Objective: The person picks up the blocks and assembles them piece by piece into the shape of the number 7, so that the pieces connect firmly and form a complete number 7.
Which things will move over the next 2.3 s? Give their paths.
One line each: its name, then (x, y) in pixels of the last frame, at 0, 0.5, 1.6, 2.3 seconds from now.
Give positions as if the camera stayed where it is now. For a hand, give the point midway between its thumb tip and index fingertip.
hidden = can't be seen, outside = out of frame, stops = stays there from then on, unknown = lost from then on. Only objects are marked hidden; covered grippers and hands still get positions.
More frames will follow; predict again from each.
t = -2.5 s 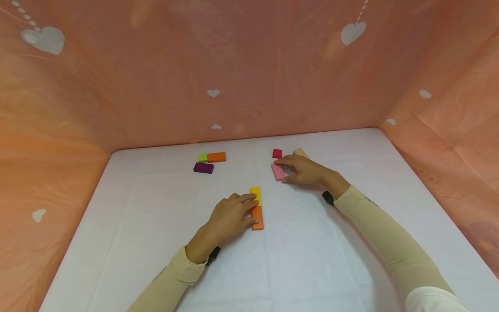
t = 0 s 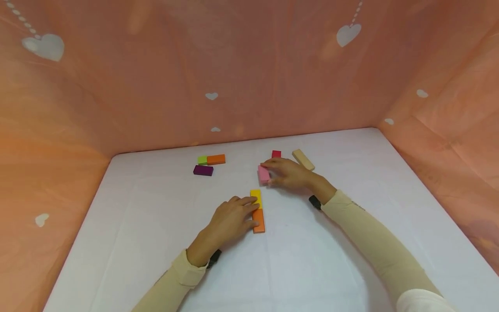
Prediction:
pink rectangular block: (264, 175) (256, 178) (255, 183) (255, 184)
right hand: (261, 175) (253, 180) (252, 185) (252, 185)

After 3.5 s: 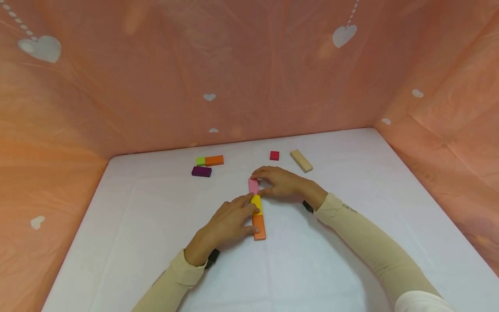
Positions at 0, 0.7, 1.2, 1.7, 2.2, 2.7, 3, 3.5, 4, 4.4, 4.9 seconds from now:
right hand: (251, 187) (275, 168) (291, 157) (296, 160) (296, 159) (296, 160) (296, 160) (297, 160) (298, 160) (297, 159) (293, 159)

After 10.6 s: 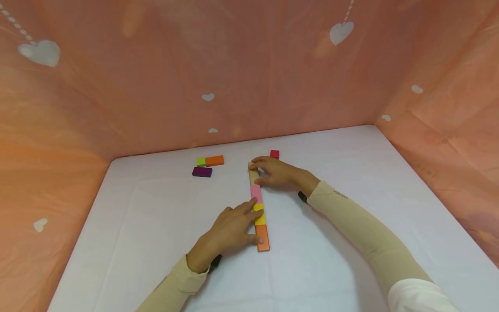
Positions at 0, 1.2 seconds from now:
right hand: (249, 176) (269, 155)

